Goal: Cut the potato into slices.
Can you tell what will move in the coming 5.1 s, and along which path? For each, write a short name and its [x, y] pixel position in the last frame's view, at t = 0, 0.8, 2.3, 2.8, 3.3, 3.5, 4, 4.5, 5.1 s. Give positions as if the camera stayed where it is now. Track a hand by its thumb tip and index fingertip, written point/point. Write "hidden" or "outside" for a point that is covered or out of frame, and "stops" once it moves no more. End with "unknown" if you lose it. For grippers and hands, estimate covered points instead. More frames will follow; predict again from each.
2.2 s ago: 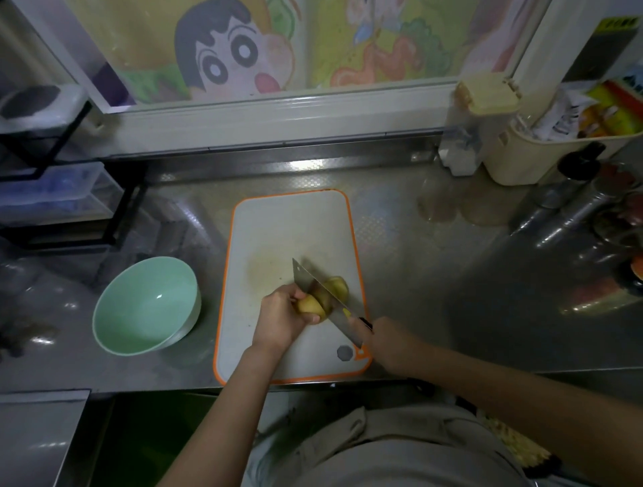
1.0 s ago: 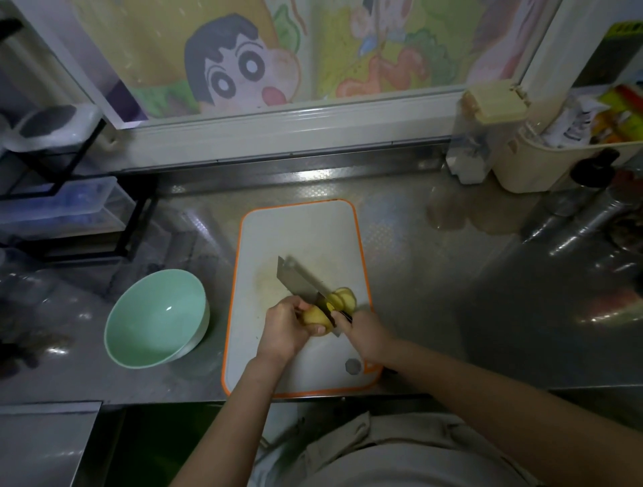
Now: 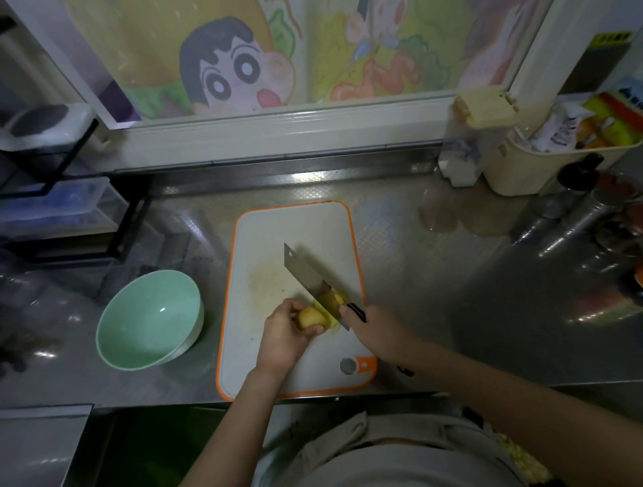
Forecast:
kitchen knife with black handle: [318, 287] [321, 299] [305, 293] [322, 307] [304, 291] [307, 298] [321, 308] [306, 296] [322, 312]
right hand: [339, 307]/[360, 331] [344, 316]/[368, 343] [331, 309]/[349, 333] [345, 320]/[363, 347] [328, 313]/[348, 337] [330, 318]/[351, 344] [343, 328]/[368, 359] [328, 318]/[345, 340] [356, 338]/[361, 339]

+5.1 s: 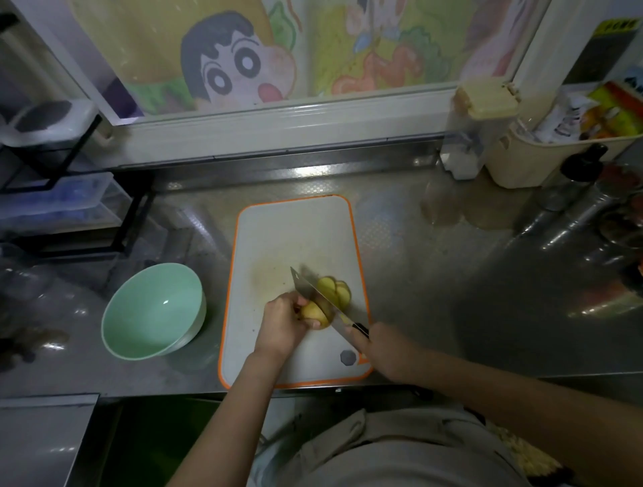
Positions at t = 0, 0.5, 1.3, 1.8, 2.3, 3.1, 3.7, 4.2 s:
kitchen knife with black handle: [321, 303] [321, 303] [303, 293] [311, 282] [323, 287] [314, 292] [317, 297] [312, 294]
left hand: [316, 322]/[309, 305] [319, 323]/[307, 304] [316, 328]/[304, 308] [319, 329]/[306, 314] [322, 314]/[310, 308] [310, 308]/[307, 311] [295, 299]/[292, 302] [296, 298]/[291, 301]
right hand: [355, 329]/[361, 330] [342, 326]/[364, 354] [328, 313]/[345, 336] [335, 300]/[355, 327] [342, 302]/[364, 331] [333, 313]/[352, 343] [336, 309]/[356, 343] [354, 326]/[352, 294]

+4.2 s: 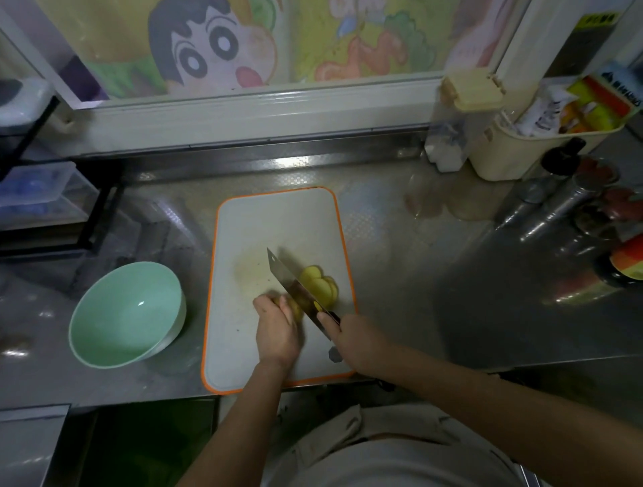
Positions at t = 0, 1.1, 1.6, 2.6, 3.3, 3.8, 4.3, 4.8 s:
kitchen knife with black handle: [299, 292] [296, 290] [302, 300] [288, 282] [300, 295] [306, 301] [294, 294] [283, 280]
right hand: [344, 324]/[341, 291] [314, 308]/[328, 334] [321, 319]/[337, 347] [310, 296]/[318, 326] [323, 309]/[338, 339] [327, 319]/[343, 345] [315, 310]/[329, 335] [298, 296]/[314, 325]

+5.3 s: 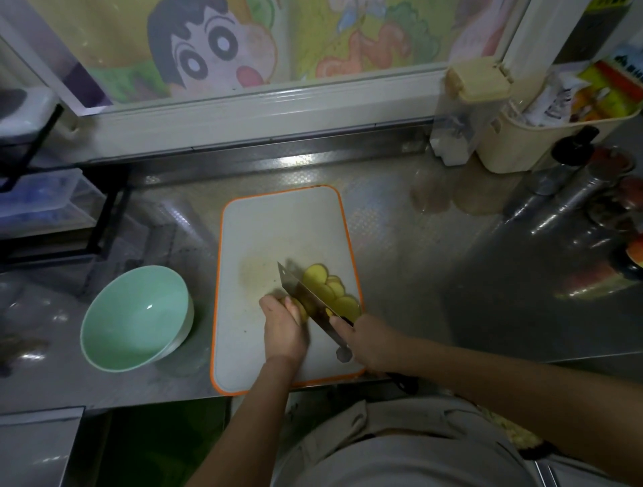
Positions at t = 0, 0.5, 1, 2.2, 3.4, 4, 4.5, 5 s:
kitchen knife with black handle: [311, 304] [292, 287] [292, 287] [306, 299] [309, 304] [294, 293] [311, 311] [297, 301]
left hand: [288, 296]/[285, 301] [292, 298]/[286, 305] [288, 297]/[286, 303] [285, 305]/[284, 303] [294, 304]/[288, 307] [297, 309]/[291, 312] [293, 301]/[287, 305] [293, 306]/[288, 310]
right hand: [351, 329]/[351, 297] [311, 302]/[327, 333] [310, 302]/[320, 315] [334, 315]/[353, 347] [349, 335]/[347, 310] [311, 306]/[331, 335] [330, 323]/[354, 354] [313, 321]/[333, 353]

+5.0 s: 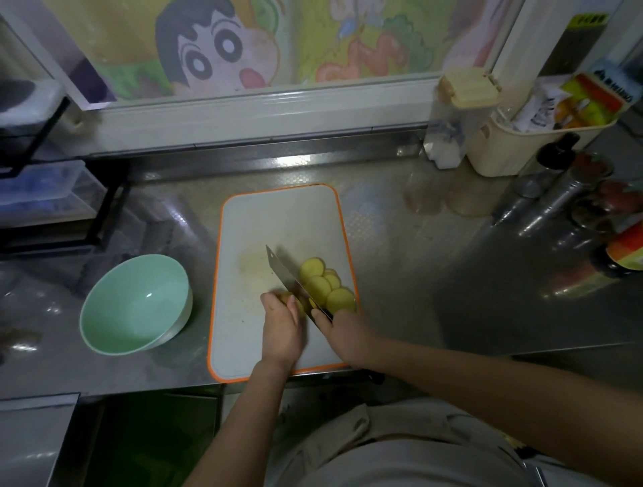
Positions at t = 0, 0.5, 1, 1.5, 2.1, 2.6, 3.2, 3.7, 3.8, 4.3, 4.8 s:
kitchen knife with black handle: [295, 288] [294, 289] [312, 303] [308, 302] [292, 289] [291, 288] [292, 276] [298, 286] [300, 287] [303, 284] [283, 271]
left hand: [290, 296]/[285, 300] [290, 296]/[285, 302] [288, 291]/[285, 295] [287, 293]/[284, 298] [290, 297]/[286, 300] [286, 297]/[283, 301] [283, 300]/[278, 289] [286, 298]/[278, 287] [287, 297]/[278, 287] [290, 296]/[284, 290] [295, 300]/[288, 295]
right hand: [311, 308]/[329, 338] [311, 310]/[324, 337] [331, 318]/[352, 346] [322, 322]/[336, 337] [310, 312]/[323, 339] [308, 302]/[316, 311] [317, 291]/[331, 312] [325, 301]/[328, 321] [327, 302]/[330, 313] [325, 299]/[337, 322] [297, 279]/[307, 287]

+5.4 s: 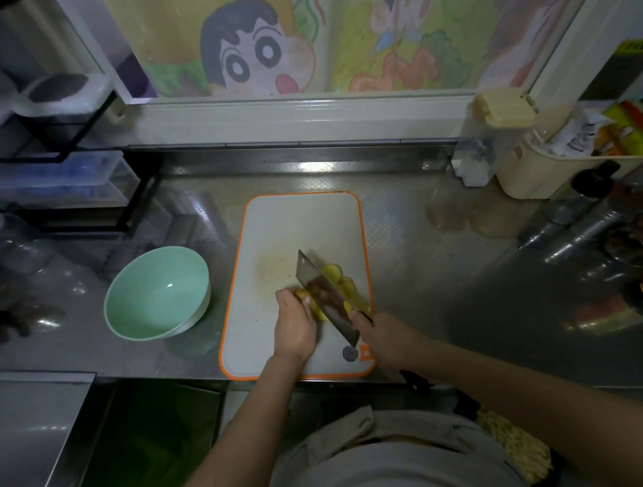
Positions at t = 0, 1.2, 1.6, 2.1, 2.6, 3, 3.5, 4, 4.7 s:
kitchen knife with black handle: [330, 298] [319, 296] [325, 300] [304, 279] [321, 299] [309, 287] [304, 283] [311, 282] [315, 293]
right hand: [354, 330]/[358, 306] [346, 323]/[350, 309] [365, 336]/[367, 302] [319, 299]/[328, 324] [337, 314]/[352, 337] [323, 305]/[335, 331] [322, 303]/[334, 331] [331, 301]/[347, 325] [337, 315]/[355, 340]

